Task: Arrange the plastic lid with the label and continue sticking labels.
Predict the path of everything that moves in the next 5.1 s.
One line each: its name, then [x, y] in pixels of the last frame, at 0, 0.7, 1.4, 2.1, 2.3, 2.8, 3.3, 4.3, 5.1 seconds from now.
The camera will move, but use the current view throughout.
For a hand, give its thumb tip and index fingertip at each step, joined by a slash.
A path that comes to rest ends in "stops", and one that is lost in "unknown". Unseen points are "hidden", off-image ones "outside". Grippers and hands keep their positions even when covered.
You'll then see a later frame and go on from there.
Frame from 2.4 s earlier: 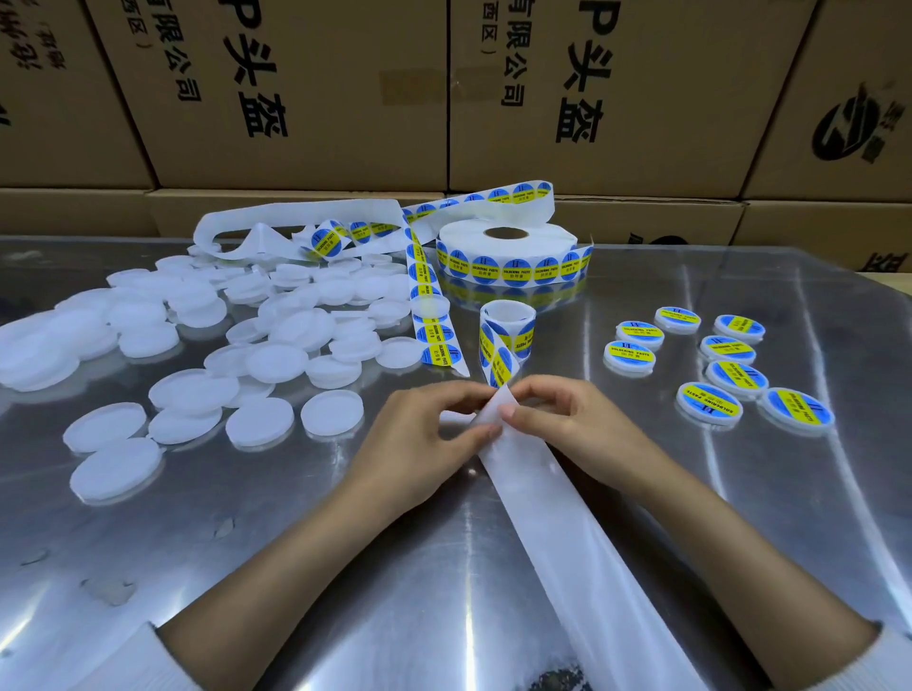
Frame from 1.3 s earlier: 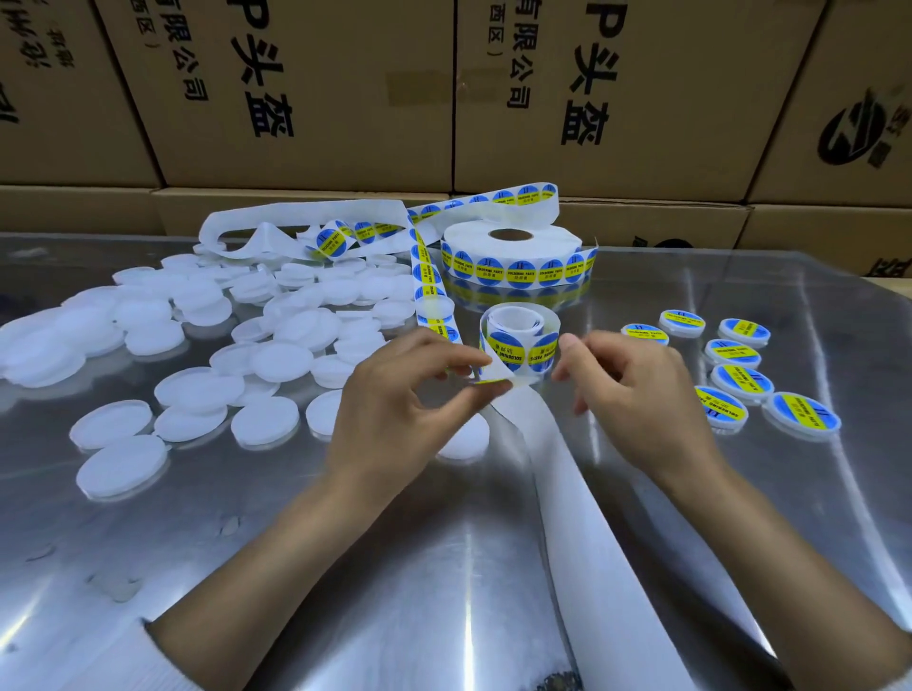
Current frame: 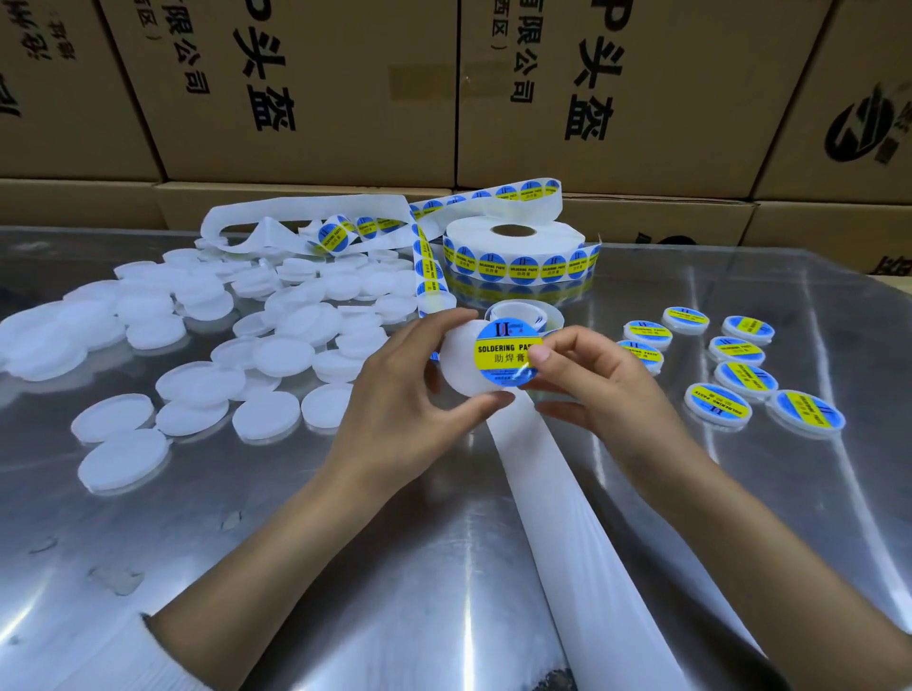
white plastic lid: [475, 358] [491, 368] [495, 373] [518, 398] [518, 392] [543, 400] [536, 386] [632, 406] [632, 406]
round blue and yellow sticker: [509, 352] [498, 365] [501, 369] [518, 395] [517, 388] [542, 398] [533, 375] [638, 413] [638, 413]
left hand: [511, 391]/[481, 317] [535, 405]/[495, 327] [537, 412]/[496, 328] [557, 431]/[513, 353] [558, 431]/[514, 345] [567, 439]/[541, 339] [547, 416]/[559, 386] [605, 541]/[517, 512] [572, 495]/[533, 478]
right hand: [529, 349]/[532, 363] [515, 361]/[529, 380] [513, 363]/[529, 382] [524, 356]/[575, 402] [511, 364]/[525, 407] [547, 321]/[539, 415] [543, 335]/[549, 407] [534, 305]/[518, 337] [527, 415]/[508, 406]

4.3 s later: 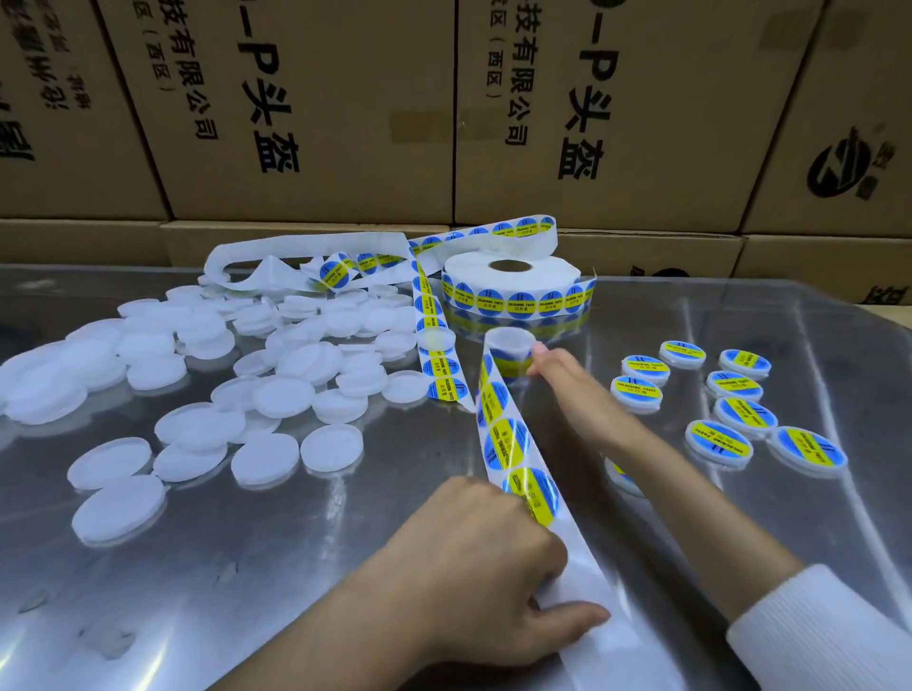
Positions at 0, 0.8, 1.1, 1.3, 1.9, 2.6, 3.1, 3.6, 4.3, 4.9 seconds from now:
white plastic lid: [332, 447] [332, 447] [332, 447] [332, 447] [332, 447] [332, 447] [398, 424] [474, 397] [510, 425] [512, 423]
round blue and yellow sticker: [532, 494] [537, 474] [521, 477] [512, 466] [510, 457] [560, 409] [548, 376] [533, 397] [511, 417] [511, 416]
left hand: [610, 595]/[520, 562] [576, 543]/[536, 524] [535, 482]/[540, 446] [520, 475]/[509, 414] [513, 471]/[505, 446] [505, 450]/[492, 418] [366, 433]/[326, 422] [450, 388]/[469, 391] [474, 406]/[508, 403] [477, 405]/[509, 399]
right hand: [533, 345]/[517, 376] [527, 456]/[509, 447] [520, 471]/[498, 425] [516, 465]/[498, 420] [511, 461]/[498, 440] [578, 344]/[573, 394] [559, 373]/[560, 371] [552, 380]/[537, 385] [531, 397]/[515, 405] [516, 397]/[515, 402]

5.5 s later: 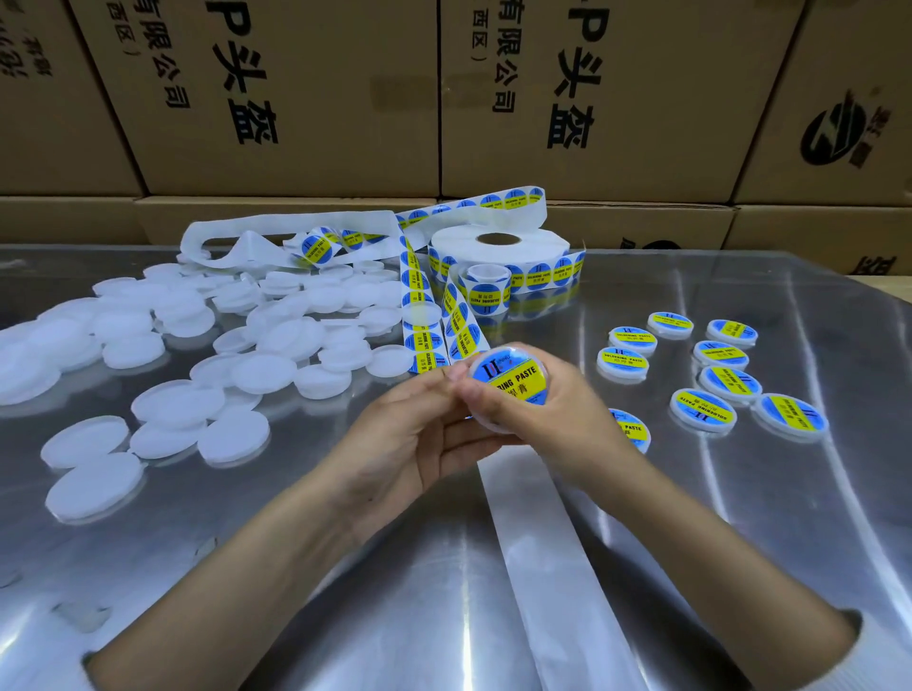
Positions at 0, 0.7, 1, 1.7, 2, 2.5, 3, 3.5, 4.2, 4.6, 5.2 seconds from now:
white plastic lid: [506, 386] [497, 431] [505, 426] [475, 437] [457, 460] [559, 396] [588, 391] [666, 383] stops
round blue and yellow sticker: [509, 380] [499, 430] [508, 425] [478, 436] [458, 459] [561, 395] [588, 386] [666, 379] stops
white plastic lid: [322, 379] [322, 379] [322, 379] [322, 379] [322, 379] [330, 377] [350, 390] [370, 394] [409, 415] [414, 433] [414, 433]
round blue and yellow sticker: [489, 403] [489, 403] [489, 403] [489, 403] [489, 403] [489, 403] [489, 403] [489, 403] [488, 420] [488, 422] [487, 410]
round blue and yellow sticker: [477, 370] [477, 370] [477, 370] [477, 370] [477, 370] [477, 370] [477, 370] [477, 370] [479, 384] [478, 393] [472, 373]
lid with blue and yellow label: [703, 412] [703, 412] [703, 412] [703, 412] [703, 412] [703, 412] [717, 414] [737, 420] stops
left hand: [465, 369]/[505, 365] [496, 397]/[498, 408] [516, 459]/[508, 411] [472, 375]/[486, 402] [439, 356]/[464, 399] [373, 395]/[347, 368] [385, 399]/[360, 355] [372, 391]/[366, 354] [390, 381]/[397, 391] [472, 422]/[471, 393] [481, 416]/[488, 419]
right hand: [457, 387]/[462, 368] [504, 345]/[499, 437] [510, 339]/[501, 421] [478, 356]/[472, 443] [433, 407]/[465, 453] [568, 362]/[579, 400] [596, 381]/[590, 387] [518, 397]/[527, 364] [502, 439]/[482, 381] [497, 438]/[485, 385] [494, 425]/[492, 391]

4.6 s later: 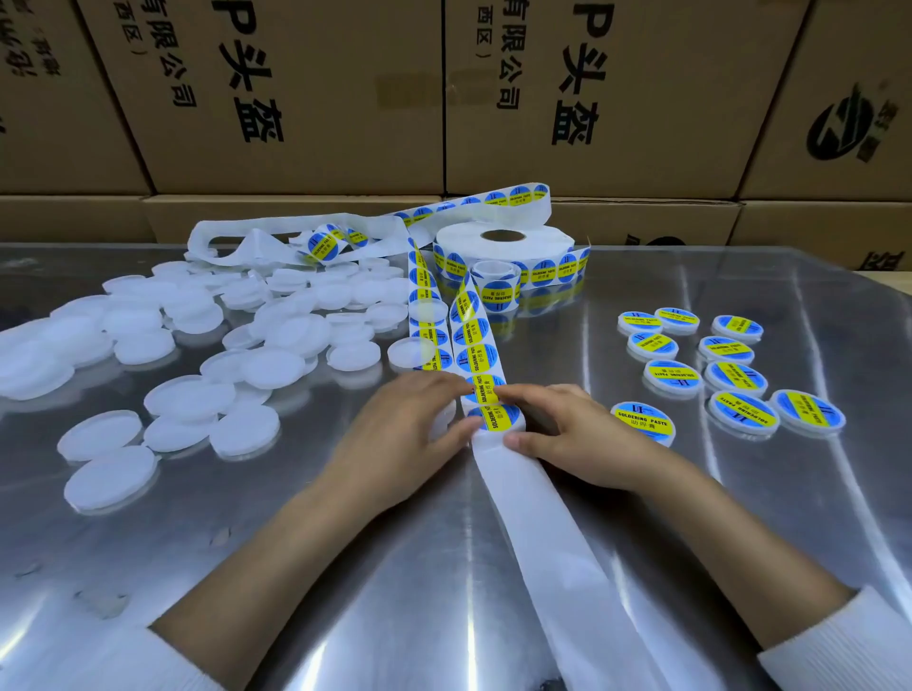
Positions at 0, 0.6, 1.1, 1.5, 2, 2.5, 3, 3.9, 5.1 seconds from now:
white plastic lid: [440, 417] [440, 417] [440, 417] [440, 417] [418, 424] [425, 405] [451, 390] [471, 399] [495, 411]
round blue and yellow sticker: [494, 416] [494, 404] [461, 339] [488, 391] [516, 362] [500, 373] [504, 356] [476, 395] [496, 406]
round blue and yellow sticker: [484, 388] [478, 368] [487, 365] stops
left hand: [479, 416]/[477, 388] [488, 410]/[495, 413] [440, 336]/[433, 331] [467, 369]/[455, 340] [458, 429]/[436, 373] [466, 424]/[450, 358] [481, 416]/[465, 342] [511, 430]/[472, 310] [525, 446]/[495, 326]
right hand: [504, 432]/[491, 380] [501, 420]/[499, 386] [521, 364]/[521, 352] [488, 397]/[481, 414] [535, 349]/[523, 370] [528, 358]/[504, 374] [534, 345]/[507, 349] [501, 375]/[484, 391] [460, 396]/[456, 423]

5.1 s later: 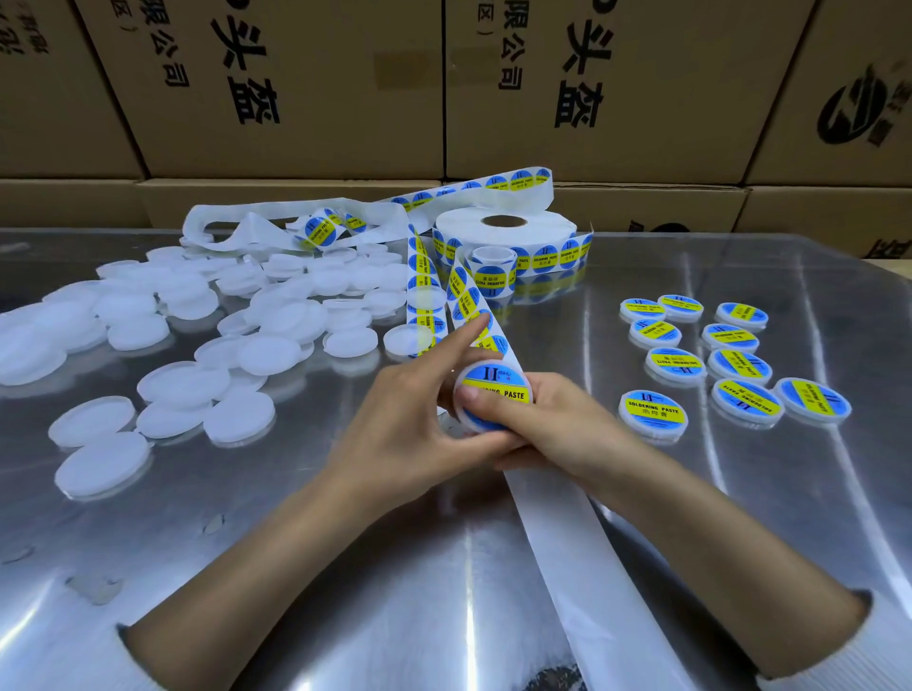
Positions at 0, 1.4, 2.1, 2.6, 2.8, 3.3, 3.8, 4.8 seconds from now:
long label strip with coiled end: [540, 482] [540, 482] [540, 482] [530, 432] [553, 431] [568, 434] [544, 436] [551, 425]
white plastic lid: [493, 396] [563, 380] [640, 363] stops
round blue and yellow sticker: [494, 392] [563, 377] [640, 358] stops
white plastic lid: hidden [431, 398] [447, 391] [436, 373] [430, 374] [424, 366] [434, 383] [425, 371]
round blue and yellow sticker: [486, 351] [486, 351] [486, 351] [492, 344] [503, 342] [510, 344] [497, 356] [500, 387]
left hand: [524, 433]/[494, 310] [460, 412]/[443, 373] [460, 387]/[450, 402] [423, 346]/[404, 390] [422, 357]/[409, 390] [414, 372]/[407, 410] [482, 422]/[443, 382] [486, 387]/[500, 390]
right hand: [458, 382]/[453, 409] [564, 354]/[578, 390] [560, 370]/[606, 339] [523, 393]/[518, 385] [537, 390]/[525, 378] [543, 382]/[542, 388] [536, 404]/[501, 388] [561, 409]/[541, 424]

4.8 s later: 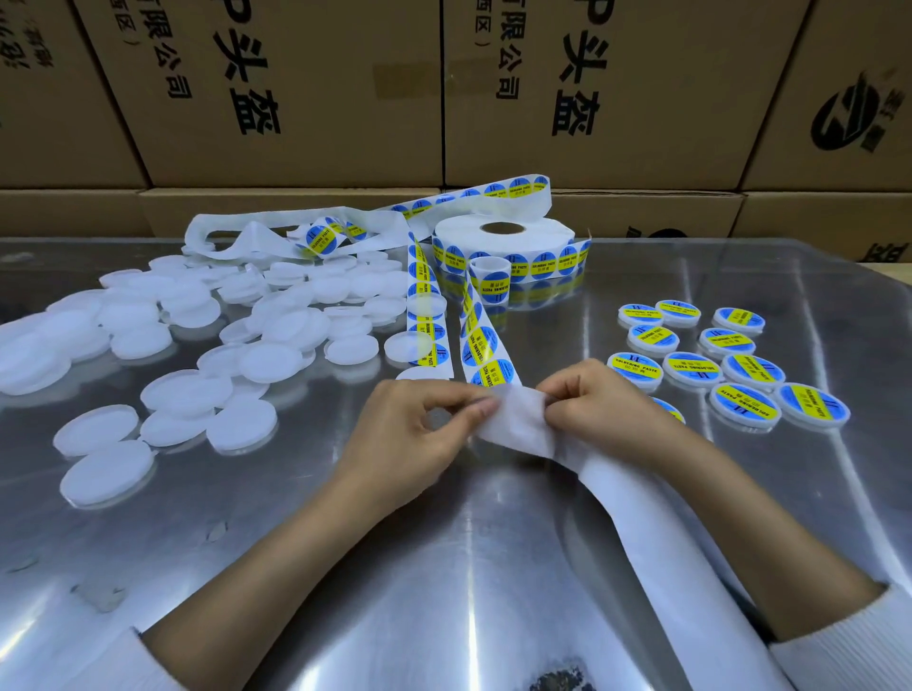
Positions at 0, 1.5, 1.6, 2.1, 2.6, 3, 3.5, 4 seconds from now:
long label strip with coiled end: [549, 432] [598, 405] [598, 395] [627, 475] stops
white plastic lid: [425, 379] [428, 394] [427, 396] [443, 405] [493, 395] stops
round blue and yellow sticker: [499, 395] [566, 385] [578, 375] [516, 372] [502, 392] stops
left hand: [485, 394]/[499, 397] [466, 416]/[442, 381] [465, 408]/[443, 395] [466, 420]/[452, 370] [512, 430]/[487, 321] [520, 431]/[492, 320] [527, 431]/[490, 318] [528, 427]/[484, 314]
right hand: [559, 415]/[540, 430] [561, 371]/[553, 381] [571, 363]/[564, 371] [521, 354]/[522, 373] [503, 373]/[518, 389] [500, 375]/[517, 394] [496, 378]/[515, 391] [485, 384]/[509, 390]

